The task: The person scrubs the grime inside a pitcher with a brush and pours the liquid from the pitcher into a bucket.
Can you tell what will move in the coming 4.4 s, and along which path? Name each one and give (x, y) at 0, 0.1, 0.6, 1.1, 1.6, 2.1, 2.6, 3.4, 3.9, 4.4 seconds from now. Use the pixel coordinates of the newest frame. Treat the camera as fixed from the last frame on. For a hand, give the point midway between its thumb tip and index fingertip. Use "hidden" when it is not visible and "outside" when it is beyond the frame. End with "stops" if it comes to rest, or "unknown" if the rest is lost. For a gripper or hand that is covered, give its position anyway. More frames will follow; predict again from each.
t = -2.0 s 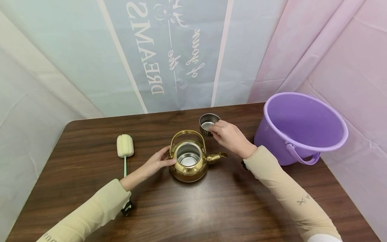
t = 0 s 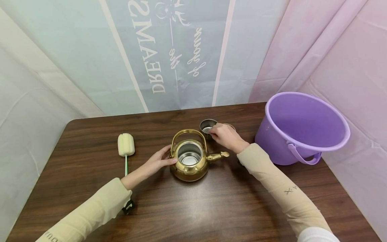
right hand: (214, 135) (214, 135) (212, 135) (211, 136) (213, 135) (214, 135) (215, 139) (217, 147) (215, 154) (214, 156)

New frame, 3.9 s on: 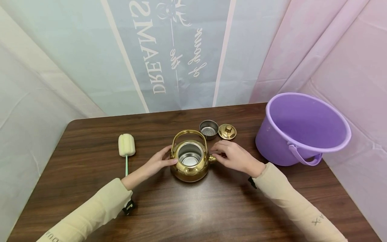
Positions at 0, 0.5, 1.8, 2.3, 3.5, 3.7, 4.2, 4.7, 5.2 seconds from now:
left hand: (177, 153) (178, 153) (164, 153) (154, 155) (122, 156) (121, 159) (120, 164) (121, 169) (123, 174)

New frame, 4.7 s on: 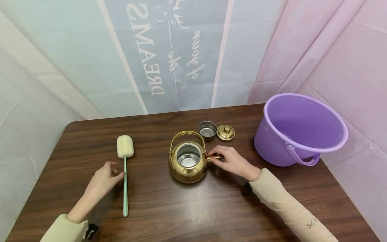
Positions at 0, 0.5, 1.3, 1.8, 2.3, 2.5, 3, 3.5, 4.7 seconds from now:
sponge brush with green handle: (125, 163) (125, 163) (126, 163) (126, 162) (123, 162) (122, 161) (122, 158) (118, 155) (125, 134)
left hand: (120, 170) (122, 176) (126, 180) (127, 182) (121, 182) (117, 180) (109, 177) (101, 171) (102, 151)

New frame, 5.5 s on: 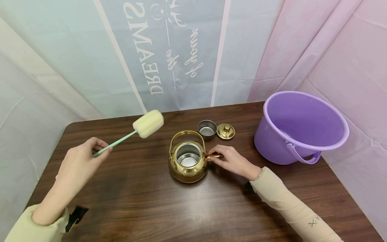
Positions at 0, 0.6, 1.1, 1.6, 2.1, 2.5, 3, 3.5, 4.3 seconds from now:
sponge brush with green handle: (129, 135) (140, 136) (150, 140) (156, 144) (162, 148) (163, 149) (163, 149) (165, 149) (167, 150)
left hand: (108, 148) (117, 149) (126, 152) (134, 154) (140, 153) (143, 151) (143, 149) (144, 147) (153, 147)

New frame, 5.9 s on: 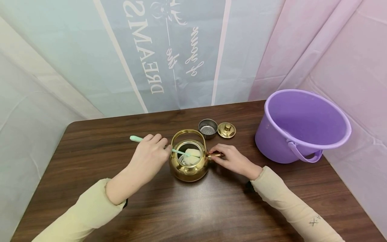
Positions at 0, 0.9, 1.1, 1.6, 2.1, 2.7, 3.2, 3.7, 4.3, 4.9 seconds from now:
left hand: (170, 148) (172, 145) (171, 144) (170, 143) (166, 144) (161, 147) (158, 150) (158, 151) (164, 151) (170, 148)

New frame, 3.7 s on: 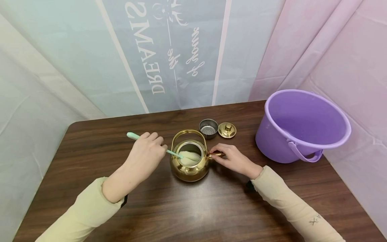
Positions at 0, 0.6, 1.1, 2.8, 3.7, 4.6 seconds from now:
sponge brush with green handle: (175, 155) (178, 154) (181, 151) (177, 147) (179, 147) (181, 152)
left hand: (159, 151) (166, 151) (171, 148) (168, 146) (169, 144) (174, 149)

